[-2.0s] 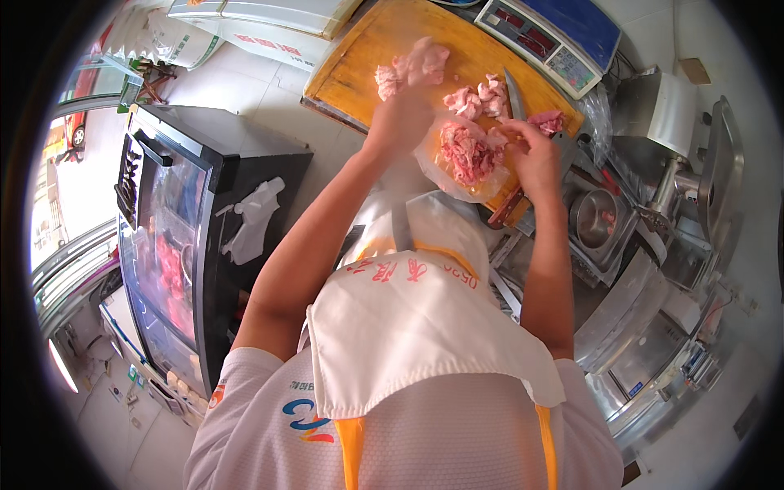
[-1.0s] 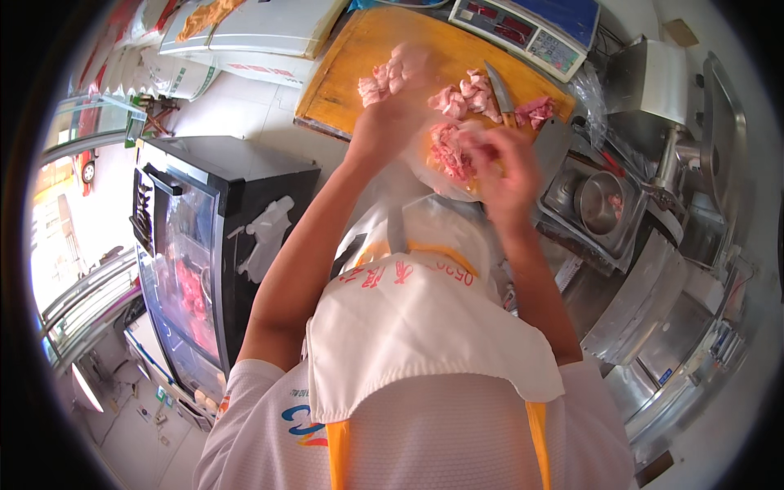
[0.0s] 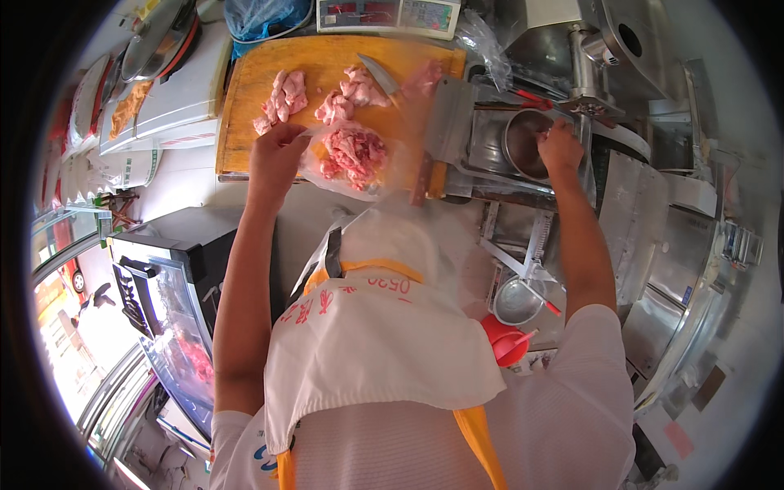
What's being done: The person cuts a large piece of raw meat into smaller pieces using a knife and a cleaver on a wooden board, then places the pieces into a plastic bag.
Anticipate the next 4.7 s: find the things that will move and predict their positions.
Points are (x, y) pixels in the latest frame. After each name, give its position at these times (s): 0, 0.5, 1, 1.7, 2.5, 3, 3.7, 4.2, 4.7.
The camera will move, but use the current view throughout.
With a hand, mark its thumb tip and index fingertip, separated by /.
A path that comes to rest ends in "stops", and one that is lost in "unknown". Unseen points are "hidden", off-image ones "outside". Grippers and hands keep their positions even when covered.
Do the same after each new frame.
clear plastic bag of meat: (352, 158) (350, 163) (353, 161) (353, 163) (342, 157) (306, 153) (190, 100) (205, 89) (204, 95)
pile of pale fatty meat pieces: (282, 99) (282, 99) (282, 99) (282, 99) (282, 99) (282, 99) (282, 99) (274, 119) (279, 117)
left hand: (305, 137)/(306, 135) (307, 141)/(308, 141) (307, 141)/(308, 142) (310, 138)/(309, 138) (306, 140)/(308, 144) (252, 134)/(260, 143) (155, 135)/(168, 125) (180, 122)/(191, 115) (181, 131)/(192, 119)
right hand: (542, 134)/(558, 127) (560, 129)/(559, 124) (555, 133)/(560, 137) (578, 131)/(581, 128) (380, 139)/(385, 131) (388, 159)/(387, 150) (230, 38)/(228, 34) (274, 129)/(284, 86) (281, 113)/(287, 103)

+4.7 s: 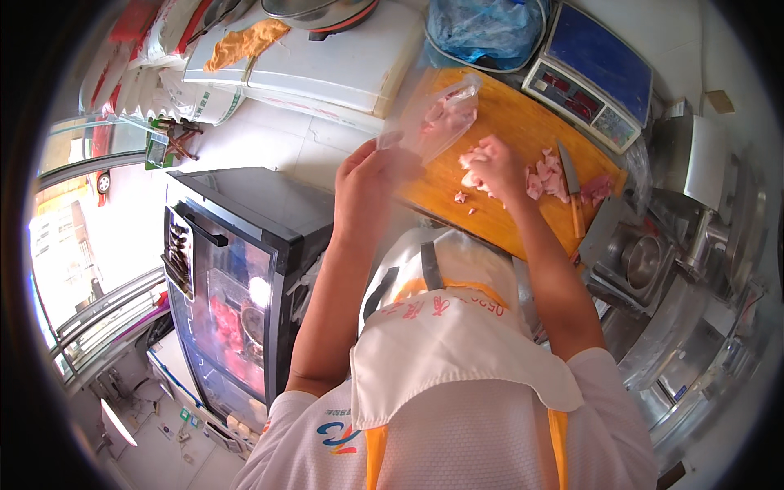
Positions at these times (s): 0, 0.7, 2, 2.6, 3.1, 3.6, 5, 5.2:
clear plastic bag of meat: (441, 118) (452, 128) (458, 135) (456, 132) (455, 132) (469, 124) (455, 135) (455, 137)
pile of pale fatty meat pieces: (479, 168) (447, 138) hidden hidden hidden hidden hidden hidden
pile of pink meat chunks: (546, 176) (546, 176) (524, 190) (518, 196) (557, 169) (424, 138) hidden hidden
wooden-handled knife: (572, 189) (572, 189) (572, 189) (572, 189) (572, 189) (572, 189) (537, 177) (541, 192)
left hand: (397, 145)/(408, 133) (411, 160)/(417, 134) (406, 145)/(412, 123) (405, 147)/(415, 129) (418, 156)/(420, 129) (403, 150)/(405, 123) (392, 160)/(397, 139) (392, 160)/(398, 139)
right hand: (474, 158)/(480, 149) (436, 117)/(436, 114) (522, 165)/(551, 151) (508, 195)/(516, 184) (561, 145)/(559, 138) (428, 127)/(429, 122) (531, 163)/(534, 148) (538, 173)/(543, 157)

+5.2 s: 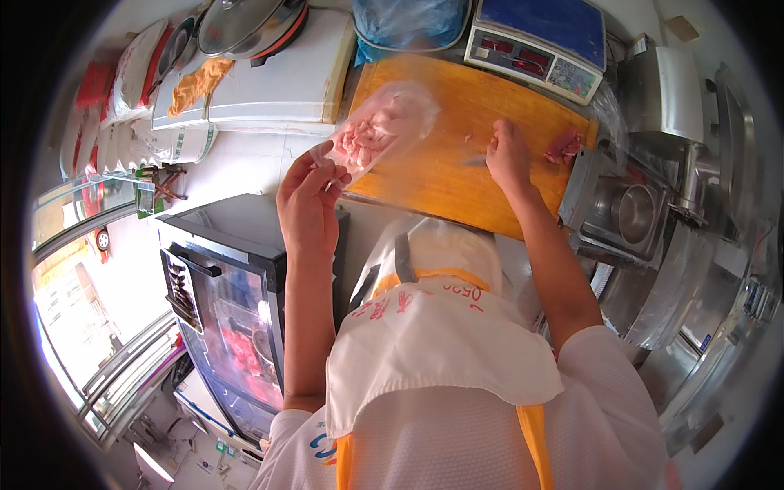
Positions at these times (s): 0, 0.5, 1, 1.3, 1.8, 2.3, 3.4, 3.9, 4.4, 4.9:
clear plastic bag of meat: (382, 127) (383, 126) (387, 121) (380, 127) (379, 125) (375, 129) (405, 136) (390, 139) (390, 140) (380, 144)
wooden-handled knife: (502, 160) (516, 180) stops
left hand: (326, 166)/(329, 145) (329, 162)/(332, 141) (331, 159)/(334, 142) (330, 165)/(333, 146) (332, 163)/(337, 147) (319, 161)/(326, 146) (337, 128)/(346, 123) (336, 130)/(345, 126) (341, 128)/(349, 125) (345, 133)/(352, 128)
right hand: (495, 142)/(497, 124) (471, 137)/(475, 134) (397, 130)/(395, 123) (415, 126)/(413, 120) (414, 131)/(413, 114) (450, 92)/(446, 104) (428, 164)/(420, 137) (418, 147)/(421, 148) (424, 148)/(429, 145) (397, 138)/(397, 132)

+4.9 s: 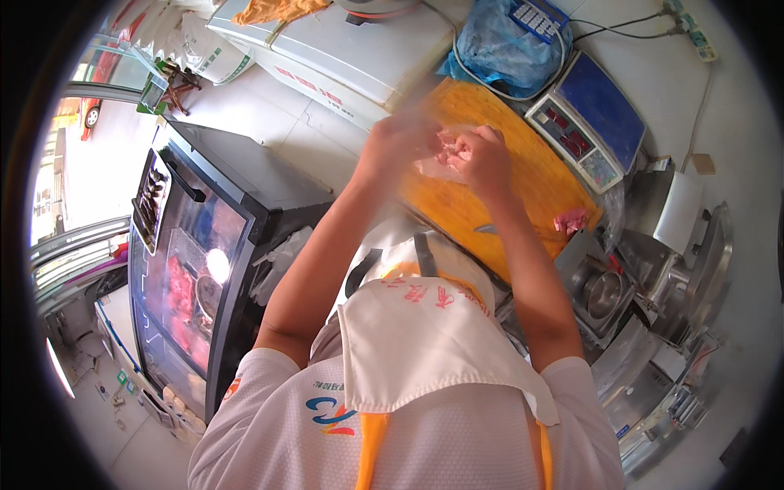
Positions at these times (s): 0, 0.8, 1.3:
clear plastic bag of meat: (446, 153) (470, 159) (482, 163)
left hand: (431, 129)/(436, 128) (428, 160)/(429, 148) (481, 142)/(489, 138)
right hand: (456, 155)/(459, 150) (527, 163)/(524, 157) (501, 137)/(494, 124)

